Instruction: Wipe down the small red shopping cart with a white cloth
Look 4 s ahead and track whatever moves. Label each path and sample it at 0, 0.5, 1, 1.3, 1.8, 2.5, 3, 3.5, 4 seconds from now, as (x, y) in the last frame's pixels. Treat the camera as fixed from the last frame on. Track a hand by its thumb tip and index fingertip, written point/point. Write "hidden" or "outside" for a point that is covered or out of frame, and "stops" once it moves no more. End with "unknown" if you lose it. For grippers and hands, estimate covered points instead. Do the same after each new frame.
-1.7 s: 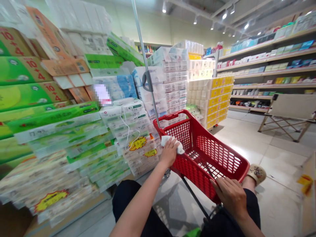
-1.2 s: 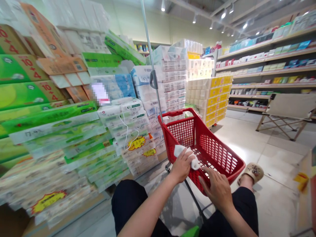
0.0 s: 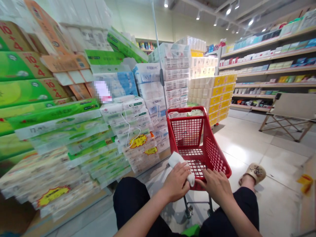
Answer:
small red shopping cart: (197, 148) (199, 147) (202, 145) (199, 144) (198, 143) (193, 141) (190, 139) (191, 140) (194, 141)
white cloth: (181, 167) (189, 168) (188, 166) (216, 168) (198, 170) (185, 162) (192, 154) (186, 160) (180, 161)
left hand: (188, 181)/(193, 175) (187, 166)/(189, 156) (192, 147)/(190, 146) (191, 149)/(188, 145) (191, 154)/(188, 148) (174, 145)/(174, 140) (182, 149)/(181, 144) (181, 153)/(180, 155) (174, 151)/(176, 154)
right hand: (197, 178)/(204, 176) (192, 173)/(190, 157) (195, 171)/(188, 161) (218, 170)/(215, 165) (201, 172)/(199, 169) (189, 165)/(189, 164) (197, 151)/(193, 150) (189, 166)/(187, 160) (184, 165)/(181, 162)

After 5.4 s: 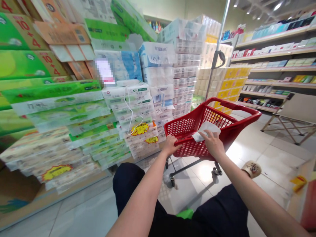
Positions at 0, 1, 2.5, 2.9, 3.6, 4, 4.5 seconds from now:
small red shopping cart: (205, 134) (202, 131) (200, 132) (198, 132) (199, 133) (195, 135) (194, 133)
white cloth: (206, 132) (193, 135) (219, 127) (207, 132) (215, 130) (218, 128) (207, 132)
left hand: (182, 145)/(178, 145) (178, 144)/(175, 144) (176, 143)/(172, 145) (175, 142)/(171, 144) (188, 143)/(186, 138) (184, 143)/(182, 139) (182, 143)/(181, 139)
right hand: (207, 140)/(198, 133) (197, 144)/(186, 135) (217, 138)/(212, 126) (207, 141)/(202, 130) (216, 141)/(210, 129) (216, 140)/(211, 127) (208, 142)/(201, 130)

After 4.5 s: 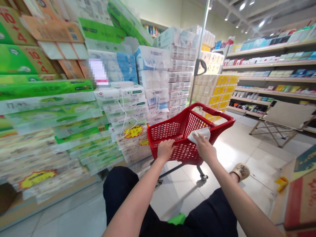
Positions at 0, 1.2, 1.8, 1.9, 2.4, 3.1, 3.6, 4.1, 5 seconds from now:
white cloth: (199, 136) (189, 139) (195, 139) (190, 140) (193, 140) (191, 141) (197, 140) (200, 140) (184, 144)
left hand: (176, 146)/(175, 143) (177, 146)/(177, 143) (179, 147)/(179, 143) (178, 147)/(179, 143) (181, 147)/(181, 144) (176, 151)/(171, 147) stops
right hand: (200, 146)/(194, 134) (191, 148)/(185, 138) (195, 148)/(189, 136) (191, 150)/(184, 139) (194, 150)/(189, 137) (192, 151)/(186, 138) (196, 149)/(192, 137) (200, 147)/(196, 136) (185, 153)/(180, 142)

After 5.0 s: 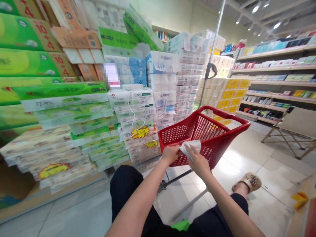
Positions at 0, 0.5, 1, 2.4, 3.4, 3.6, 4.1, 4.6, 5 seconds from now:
white cloth: (191, 147) (199, 146) (205, 145) (192, 148) (202, 147) (191, 152) (194, 150) (193, 154) (190, 152)
left hand: (182, 154)/(178, 149) (183, 154)/(179, 150) (185, 154)/(179, 151) (184, 153)/(182, 151) (184, 161)/(180, 157) (184, 160)/(183, 157) (186, 160)/(184, 155) (188, 160)/(189, 154) (186, 153)/(188, 154)
right hand: (191, 157)/(186, 145) (198, 154)/(193, 143) (204, 152)/(200, 140) (192, 157)/(187, 146) (201, 157)/(196, 146) (193, 164)/(186, 151) (195, 162)/(189, 148) (194, 161)/(191, 148) (193, 161)/(197, 147)

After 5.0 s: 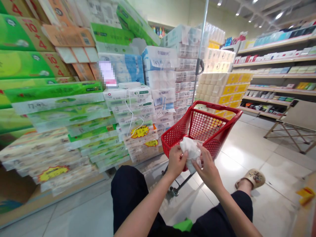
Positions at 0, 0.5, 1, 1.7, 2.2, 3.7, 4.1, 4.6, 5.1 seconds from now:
white cloth: (191, 151) (189, 154) (188, 160) (176, 151) (173, 154) (168, 148) (176, 152) (174, 150) (175, 148)
left hand: (187, 152)/(189, 154) (183, 144)/(185, 144) (187, 153)/(183, 143) (177, 160)/(183, 151) (184, 161)/(182, 154) (169, 156)/(176, 149) (174, 159)/(181, 152) (178, 158)/(183, 150) (177, 158)/(184, 150)
right hand: (195, 160)/(198, 145) (199, 157)/(198, 157) (191, 159)/(188, 152) (194, 153)/(188, 150) (187, 147)/(188, 152) (193, 149)/(194, 155) (196, 149)/(197, 154) (188, 149)/(191, 154) (196, 162)/(195, 161)

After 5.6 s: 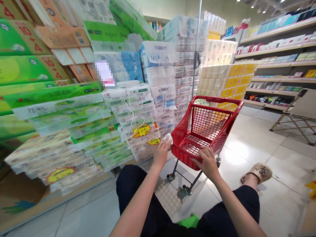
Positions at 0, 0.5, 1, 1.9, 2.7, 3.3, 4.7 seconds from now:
small red shopping cart: (204, 133) (204, 133) (203, 134) (203, 132) (206, 134) (210, 136) (209, 140)
white cloth: (167, 140) (172, 142) (187, 153) (169, 142) (169, 143) (196, 157) (194, 150)
left hand: (168, 149)/(174, 141) (171, 151)/(179, 144) (184, 163)/(195, 155) (170, 150)/(176, 141) (171, 150)/(178, 143) (200, 168)/(205, 161) (201, 162)/(207, 154)
right hand: (196, 158)/(197, 158) (197, 158)/(199, 157) (199, 159)/(199, 158) (193, 157)/(194, 156) (201, 161)/(204, 160) (216, 169)/(216, 162) (212, 171)/(213, 165)

